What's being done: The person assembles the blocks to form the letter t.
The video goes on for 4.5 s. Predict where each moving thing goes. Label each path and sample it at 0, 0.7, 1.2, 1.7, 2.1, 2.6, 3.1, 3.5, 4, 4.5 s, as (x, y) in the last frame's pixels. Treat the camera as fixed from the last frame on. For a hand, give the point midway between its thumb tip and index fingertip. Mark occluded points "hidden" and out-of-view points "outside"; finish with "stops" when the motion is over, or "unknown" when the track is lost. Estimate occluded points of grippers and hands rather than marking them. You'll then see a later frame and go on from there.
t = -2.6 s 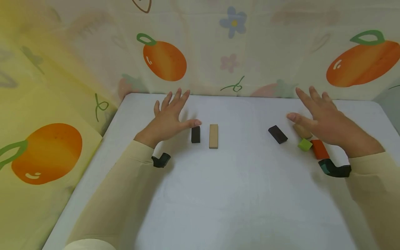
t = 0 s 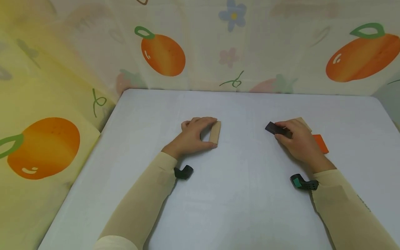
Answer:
long light wooden block: (216, 132) (226, 139) (239, 152) stops
dark brown block: (276, 129) (270, 131) (266, 133) (262, 132) (255, 135) (252, 135) stops
left hand: (213, 133) (223, 140) (237, 152) (235, 152) (235, 152) (236, 151) (236, 151) (231, 140) (204, 114) (190, 109)
right hand: (271, 131) (266, 131) (262, 134) (261, 134) (254, 135) stops

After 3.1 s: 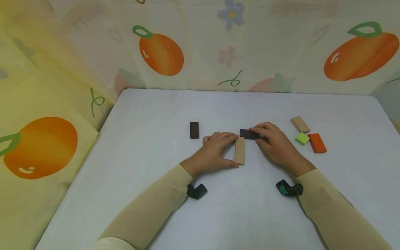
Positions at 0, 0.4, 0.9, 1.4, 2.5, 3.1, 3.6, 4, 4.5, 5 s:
dark brown block: (194, 130) (194, 130) (194, 130) (194, 130) (196, 127) (197, 126) (201, 126) (210, 129) (224, 132) (228, 131)
left hand: (235, 151) (230, 139) (203, 113) (188, 108) (193, 125) (195, 125) (199, 127) (208, 129) (221, 132) (225, 131)

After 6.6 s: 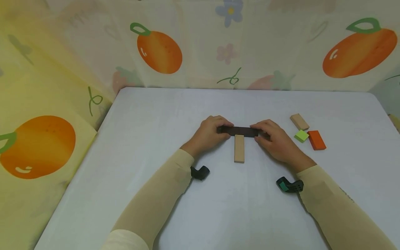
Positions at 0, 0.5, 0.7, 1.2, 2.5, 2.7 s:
left hand: (228, 131) (236, 135) (238, 138) (239, 142) stops
right hand: (249, 132) (249, 131) (251, 131) (259, 126) (295, 115) (291, 117)

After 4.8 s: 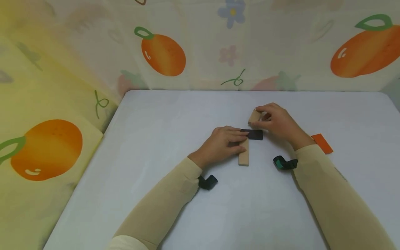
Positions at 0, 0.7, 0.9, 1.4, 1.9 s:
short light wooden block: (256, 117) (246, 119) (243, 120) stops
right hand: (249, 117) (243, 116) (241, 117) stops

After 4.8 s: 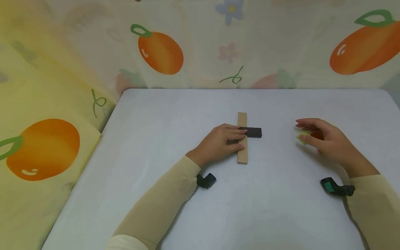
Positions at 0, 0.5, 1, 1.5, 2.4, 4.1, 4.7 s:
lime green square block: (303, 137) (304, 137) (301, 136) (295, 135) (274, 147) (254, 170) (252, 169)
right hand: (294, 129) (294, 137) (292, 137) (287, 137) (265, 149) (249, 170) (250, 168)

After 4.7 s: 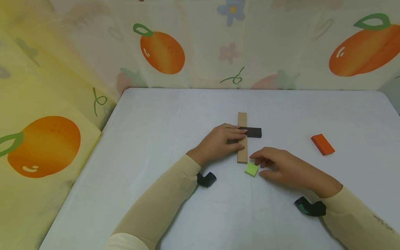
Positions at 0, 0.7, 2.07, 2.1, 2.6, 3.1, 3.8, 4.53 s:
lime green square block: (252, 169) (248, 169) (245, 169) stops
right hand: (250, 167) (247, 170) (245, 170) (245, 170) (245, 170) (246, 170) (249, 162) (269, 137)

